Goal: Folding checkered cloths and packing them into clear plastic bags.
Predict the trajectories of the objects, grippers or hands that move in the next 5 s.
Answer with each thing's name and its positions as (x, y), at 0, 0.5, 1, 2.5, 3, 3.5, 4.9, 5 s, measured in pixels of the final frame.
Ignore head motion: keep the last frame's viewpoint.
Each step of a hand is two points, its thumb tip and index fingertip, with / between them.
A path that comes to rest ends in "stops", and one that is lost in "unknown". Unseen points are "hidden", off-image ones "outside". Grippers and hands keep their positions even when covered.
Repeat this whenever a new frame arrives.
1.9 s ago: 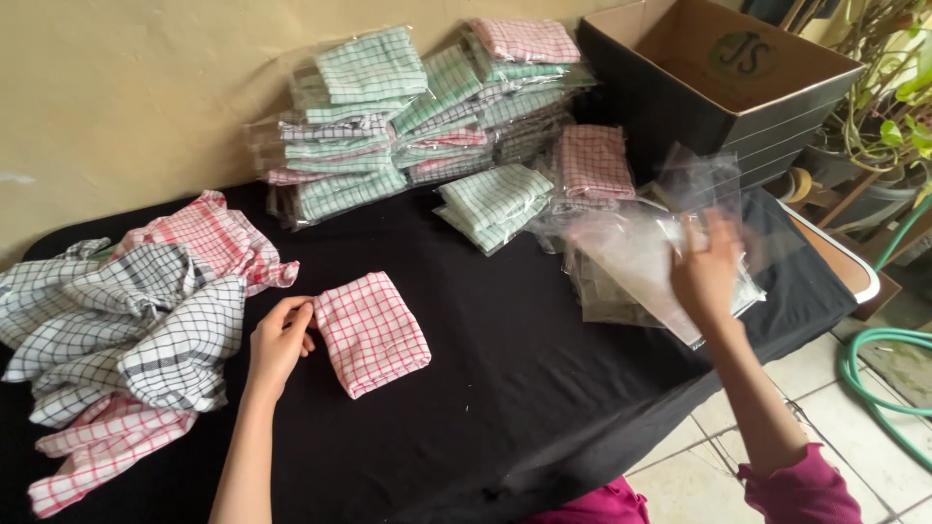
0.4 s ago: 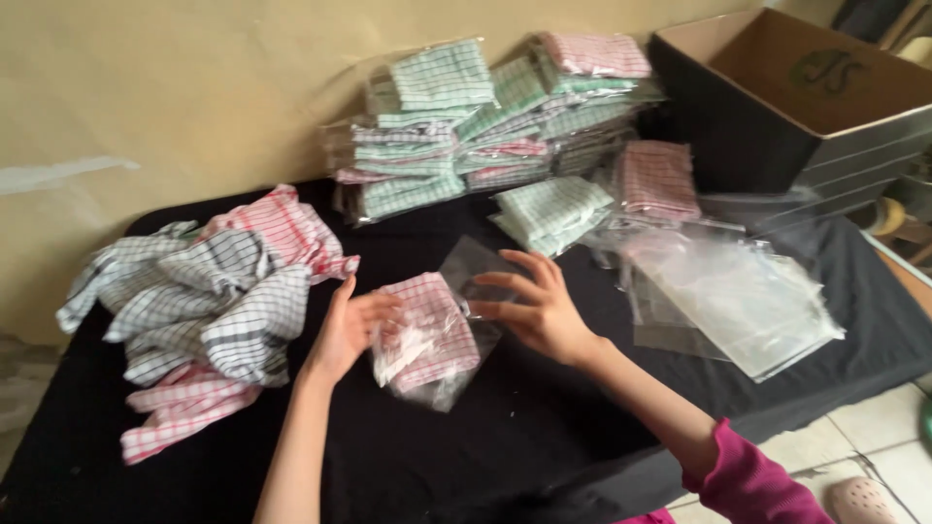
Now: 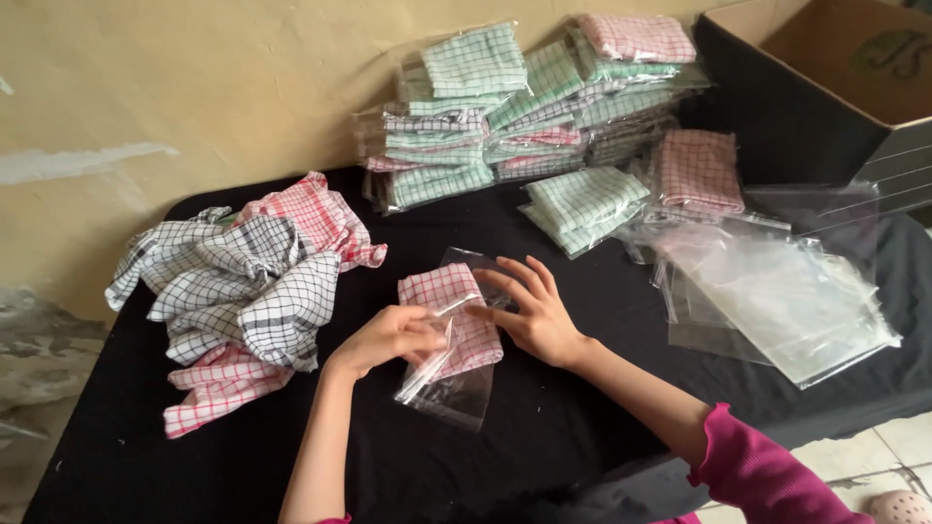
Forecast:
clear plastic bag: (457, 338) (426, 272) (428, 261) (437, 291) (434, 261) (436, 261) (417, 277) (418, 278)
left hand: (440, 333)/(442, 318) (419, 289)/(412, 291) (412, 283)/(404, 289) (386, 269)/(390, 257) (368, 265)/(368, 250) (368, 265)/(367, 250) (372, 268)/(349, 244) (372, 268)/(350, 245)
right hand: (484, 309)/(470, 306) (493, 311)/(507, 256) (497, 304)/(490, 286) (511, 291)/(502, 266) (500, 301)/(492, 298) (499, 311)/(490, 305) (492, 316)/(494, 293) (486, 322)/(488, 295)

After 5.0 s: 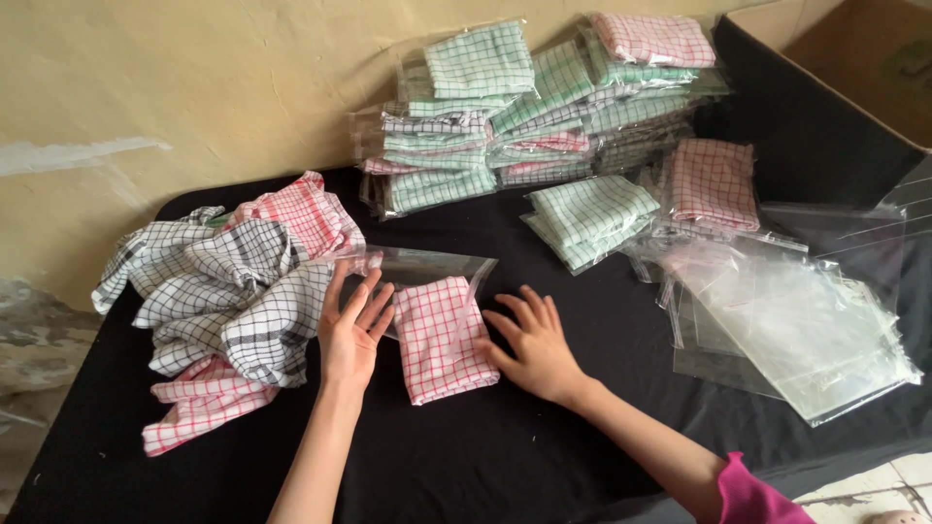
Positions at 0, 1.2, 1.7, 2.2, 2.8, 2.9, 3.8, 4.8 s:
folded red checkered cloth: (446, 339) (510, 309) (496, 324) (486, 334) (480, 330) (481, 330) (473, 332) (476, 315)
clear plastic bag: (412, 298) (406, 299) (408, 303) (416, 302) (421, 300) (421, 300) (421, 298) (438, 296)
left hand: (362, 289)/(340, 262) (357, 289)/(345, 266) (360, 290)/(347, 268) (368, 288)/(352, 263) (404, 304)/(383, 255) (408, 307)/(383, 255) (439, 331)/(408, 282) (463, 365)/(441, 291)
right hand: (482, 347)/(486, 316) (512, 341)/(502, 296) (517, 342)/(487, 328) (509, 347)/(478, 334) (498, 347)/(483, 332) (497, 346)/(484, 332) (480, 366)/(474, 321) (503, 323)/(502, 329)

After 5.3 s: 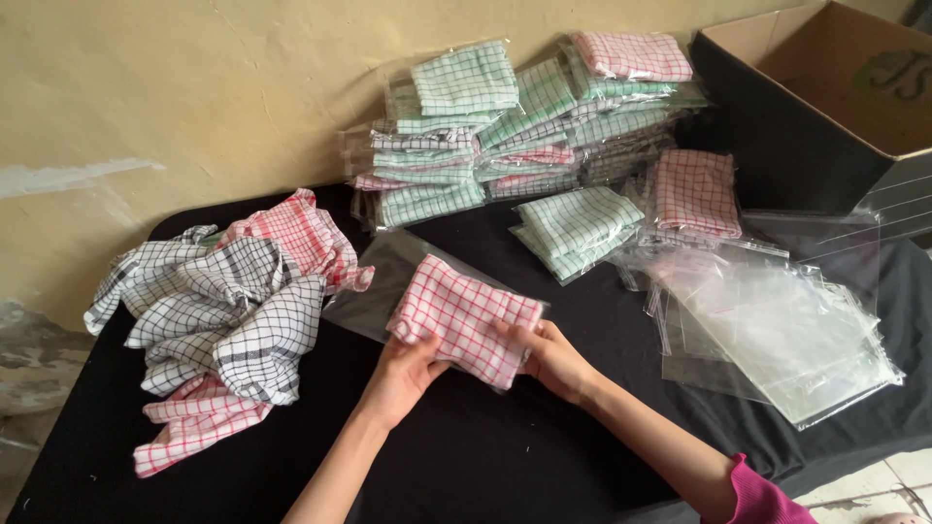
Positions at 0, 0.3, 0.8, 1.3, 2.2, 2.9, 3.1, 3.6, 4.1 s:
clear plastic bag: (437, 309) (426, 301) (436, 307) (451, 309) (458, 315) (466, 321) (467, 323) (479, 330) (483, 332)
left hand: (436, 341)/(428, 303) (427, 337)/(416, 299) (411, 320)/(415, 295) (328, 309)/(390, 287) (391, 326)/(402, 301) (397, 331)/(407, 298) (408, 332)/(412, 298) (419, 344)/(418, 298) (425, 353)/(425, 308)
right hand: (497, 322)/(493, 329) (504, 325)/(493, 323) (508, 317)/(508, 309) (506, 308)/(504, 305) (514, 310)/(507, 296) (520, 315)/(514, 294) (513, 320)/(504, 306) (504, 346)/(498, 333) (502, 349)/(496, 337)

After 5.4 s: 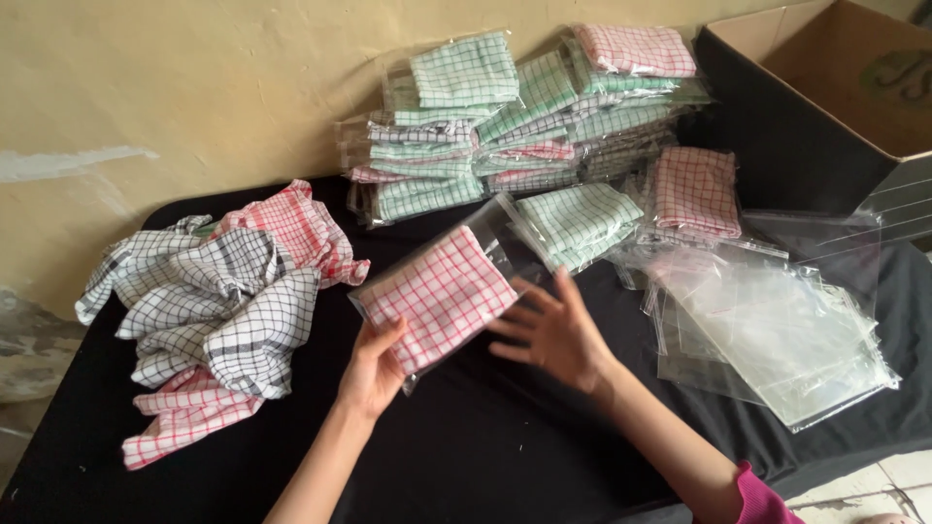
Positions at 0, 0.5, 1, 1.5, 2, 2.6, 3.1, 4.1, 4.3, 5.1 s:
folded red checkered cloth: (441, 298) (488, 361) (481, 381) (484, 378) (475, 388) (469, 386) stops
clear plastic bag: (451, 291) (487, 347) (478, 365) (480, 364) (475, 372) (469, 375) (465, 371) (469, 384) stops
left hand: (408, 312)/(398, 299) (393, 308)/(431, 319) (447, 344)/(448, 340) (438, 328)/(442, 317) (424, 320)/(433, 317) (419, 316)/(422, 310) (415, 313)/(406, 296) (415, 315)/(418, 309) stops
right hand: (561, 266)/(513, 280) (517, 307)/(503, 299) (496, 335)/(494, 306) (515, 297)/(505, 301) (515, 305)/(511, 293) (513, 308)/(512, 288) (514, 309)/(510, 288) (517, 309)/(512, 302) (517, 307)/(514, 304) (498, 324)/(492, 317)

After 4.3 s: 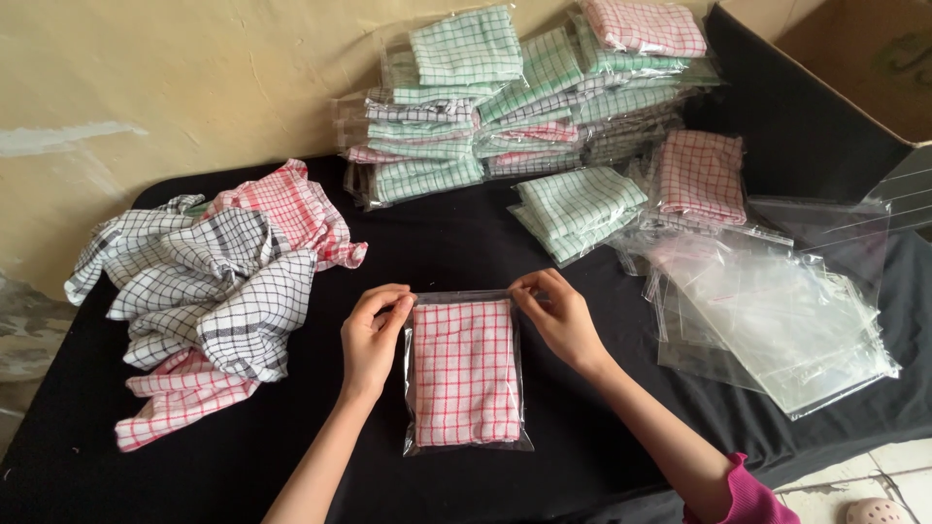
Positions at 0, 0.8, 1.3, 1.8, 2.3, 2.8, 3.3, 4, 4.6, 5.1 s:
folded red checkered cloth: (466, 373) (461, 372) (563, 222) (681, 155) stops
clear plastic bag: (466, 371) (461, 372) (563, 223) (681, 155) stops
red checkered cloth with striped border: (291, 210) (291, 210) (291, 210) (291, 210) (291, 210) (286, 207) (502, 313) (553, 420) (569, 422) (543, 421)
left hand: (413, 298)/(414, 295) (407, 298)/(411, 293) (424, 313)/(414, 286) (433, 323)/(423, 291) (416, 313)/(406, 286) (352, 255)/(359, 246) (599, 388)/(618, 362) (489, 373)/(495, 353) (396, 449)/(374, 394) (227, 493)/(283, 388)
right hand: (515, 293)/(512, 290) (496, 311)/(490, 304) (615, 211)/(605, 196) (731, 154)/(752, 158) (519, 332)/(509, 293) (516, 349)/(504, 313) (558, 292)/(537, 291) (559, 367)/(549, 364) (710, 292)/(690, 277) (861, 249)/(847, 249)

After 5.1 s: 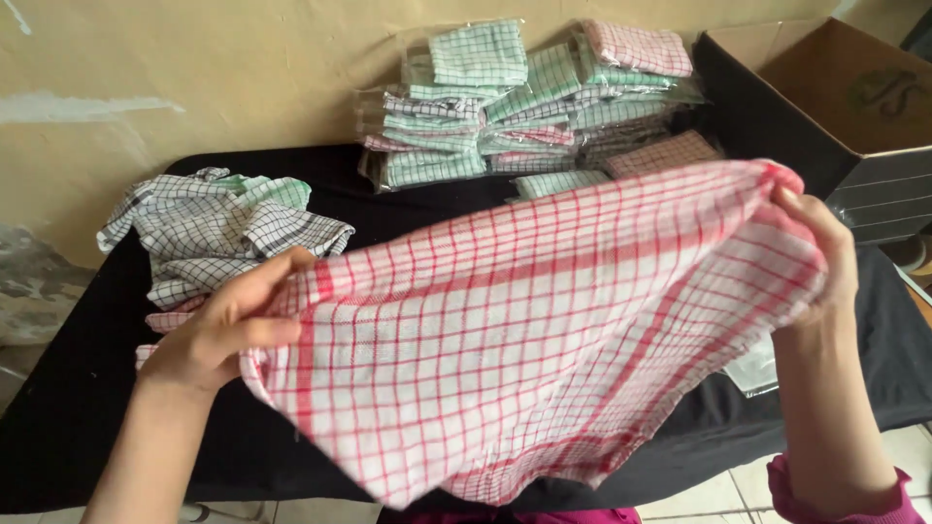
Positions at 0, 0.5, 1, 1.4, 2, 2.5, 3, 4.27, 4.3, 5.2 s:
red checkered cloth with striped border: (532, 327) (504, 370) (480, 283) (482, 258) (481, 238) (481, 261) (478, 303) (484, 284) (484, 284) (477, 282)
black and white checkered cloth: (284, 279) (284, 279) (274, 221) (294, 212) (332, 222) (332, 222) (332, 222) (332, 222) (332, 222) (290, 226)
left hand: (290, 336)/(330, 277) (370, 330)/(369, 321) (345, 225)/(335, 215) (364, 218)/(348, 189) (391, 326)/(411, 304) (323, 332)/(341, 309) (295, 377)/(310, 376) (356, 288)/(347, 282) (363, 289)/(355, 282) (318, 255)/(307, 253)
right hand: (788, 207)/(777, 205) (638, 287)/(615, 275) (588, 187)/(580, 169) (569, 199)/(576, 157) (597, 323)/(580, 307) (671, 334)/(665, 318) (665, 353)/(660, 344) (622, 275)/(622, 272) (622, 275)/(622, 271) (622, 278)/(621, 260)

